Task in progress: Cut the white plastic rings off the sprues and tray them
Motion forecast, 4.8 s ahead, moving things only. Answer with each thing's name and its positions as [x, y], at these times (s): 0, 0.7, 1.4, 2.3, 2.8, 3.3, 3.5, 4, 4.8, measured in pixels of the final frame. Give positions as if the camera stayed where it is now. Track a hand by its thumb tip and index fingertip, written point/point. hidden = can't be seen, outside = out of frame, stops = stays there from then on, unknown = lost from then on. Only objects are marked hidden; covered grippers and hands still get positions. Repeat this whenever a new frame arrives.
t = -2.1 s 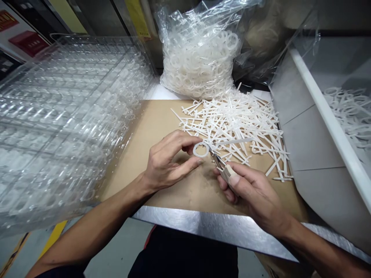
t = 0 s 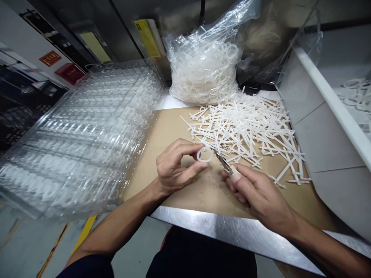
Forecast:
white plastic ring: [205, 155] [205, 158] [205, 159] [150, 164] outside hidden hidden hidden hidden
left hand: [211, 163]/[205, 146] [213, 166]/[204, 153] [212, 166]/[202, 153] [148, 175]/[161, 151] outside/[3, 154] outside/[22, 148] [11, 156]/[32, 153] [21, 158]/[42, 155] [28, 154]/[40, 148]
right hand: [228, 172]/[225, 183] [229, 173]/[233, 187] [228, 173]/[227, 184] [232, 173]/[228, 171] unknown

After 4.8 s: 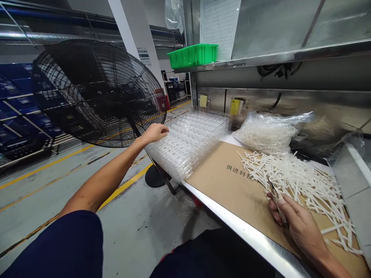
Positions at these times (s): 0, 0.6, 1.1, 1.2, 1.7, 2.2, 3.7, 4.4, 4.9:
metal cutters with cream handles: [276, 198] [261, 194] [262, 198] [265, 202] [260, 195] [258, 196] hidden [291, 204] [265, 192]
white plastic ring: hidden hidden hidden outside outside [227, 174] hidden hidden [238, 181]
right hand: [277, 197]/[270, 197] [259, 204]/[263, 197] [262, 207]/[266, 201] [262, 208]/[266, 207] [261, 204]/[264, 197] [259, 205]/[263, 197] unknown

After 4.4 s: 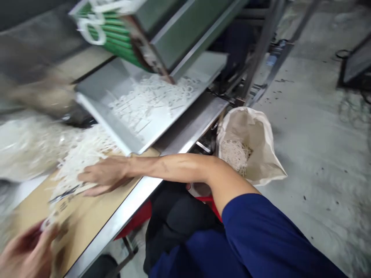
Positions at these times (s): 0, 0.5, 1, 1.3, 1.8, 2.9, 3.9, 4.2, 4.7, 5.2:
metal cutters with cream handles: [74, 190] [89, 189] [91, 197] [73, 208] [79, 212] [83, 209] [82, 209] [84, 208] [87, 205] [85, 209]
white plastic ring: hidden [64, 220] [44, 228] [34, 234] [51, 227] [53, 226] [53, 225] [55, 224] [55, 225] [51, 229]
white plastic ring: hidden hidden hidden hidden [66, 194] [71, 190] [75, 190] [76, 189] [88, 180] hidden
right hand: [108, 176]/[108, 167] [95, 192]/[96, 181] [95, 201]/[90, 194] [75, 212]/[78, 209] [75, 217]/[86, 217] [79, 214]/[92, 213] [76, 214]/[95, 214] [78, 213]/[96, 214] [81, 210]/[103, 211] [80, 213]/[97, 215]

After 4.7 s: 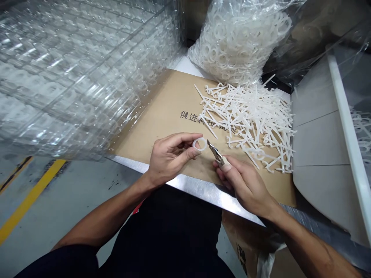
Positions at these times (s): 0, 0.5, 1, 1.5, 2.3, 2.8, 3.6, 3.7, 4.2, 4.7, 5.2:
metal cutters with cream handles: [219, 156] [218, 159] [218, 161] [218, 162] [214, 170] [191, 193] [210, 172] [219, 166] [255, 150] [247, 143] [246, 145]
white plastic ring: [200, 144] [197, 144] [198, 148] [199, 147] outside hidden hidden hidden hidden hidden hidden
white plastic ring: [259, 154] hidden hidden hidden hidden [281, 165] [247, 129] [245, 134] [243, 124] [247, 109] [250, 112]
left hand: [200, 151]/[202, 135] [198, 152]/[199, 134] [200, 155]/[199, 139] [199, 156]/[201, 138] outside [270, 163]/[268, 157] [247, 132]/[237, 120] [244, 136]/[236, 122] [240, 133]/[237, 121] [236, 123]/[237, 105] [241, 128]/[240, 110]
right hand: [222, 162]/[215, 173] [220, 165]/[214, 173] [220, 166]/[215, 174] [220, 168]/[214, 174] [213, 176]/[209, 177] [196, 206]/[199, 186] [211, 185]/[214, 167] [221, 179]/[221, 163] [250, 162]/[247, 141] [255, 153]/[235, 144] [253, 155]/[234, 149]

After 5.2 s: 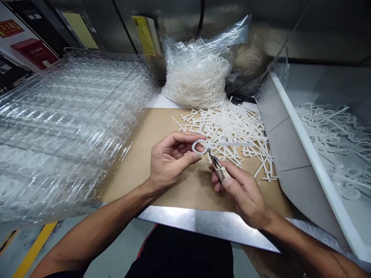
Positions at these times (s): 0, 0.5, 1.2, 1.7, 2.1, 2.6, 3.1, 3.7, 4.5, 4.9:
metal cutters with cream handles: [218, 168] [220, 169] [221, 168] [221, 168] [220, 161] [217, 166] [217, 167] [217, 168] [213, 170] [196, 179]
left hand: [204, 156]/[199, 141] [206, 157]/[200, 142] [207, 159]/[201, 145] [207, 158]/[203, 145] [206, 158]/[201, 142] [205, 161]/[201, 144] [205, 160]/[201, 143] [207, 161]/[200, 145] outside [343, 146]/[339, 139]
right hand: [223, 177]/[210, 172] [224, 178]/[216, 181] [225, 177]/[217, 182] [224, 175]/[212, 178] [223, 167]/[218, 181] [219, 170]/[214, 179] [218, 170]/[215, 180] [217, 170]/[214, 180] [214, 171]/[213, 181] [198, 195]/[199, 177]

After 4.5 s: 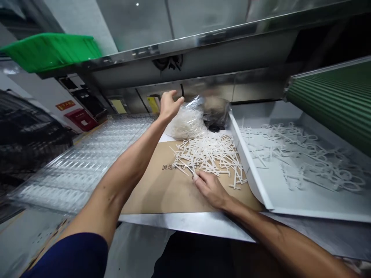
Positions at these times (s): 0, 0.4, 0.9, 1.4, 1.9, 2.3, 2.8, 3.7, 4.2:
metal cutters with cream handles: [195, 176] [185, 185] [185, 186] [187, 183] [193, 171] [200, 170] [201, 174] [191, 181] [192, 184]
white plastic sprue with rings: hidden hidden [264, 154] [271, 129] [180, 162] [173, 171] [169, 175] [176, 170] [177, 171]
left hand: [188, 93]/[181, 90] [262, 147]/[264, 144] [253, 154]/[258, 155] [291, 121]/[284, 123] [182, 155]/[184, 154] [173, 183]/[177, 170] [168, 186]/[163, 179] [177, 178]/[171, 166] [176, 179]/[170, 168]
right hand: [194, 176]/[197, 185] [186, 195]/[189, 185] [186, 197]/[190, 185] [188, 191]/[192, 181] [195, 177]/[199, 172] [199, 175]/[200, 169] [199, 177]/[200, 169] [191, 185]/[188, 188] [192, 188]/[189, 187]

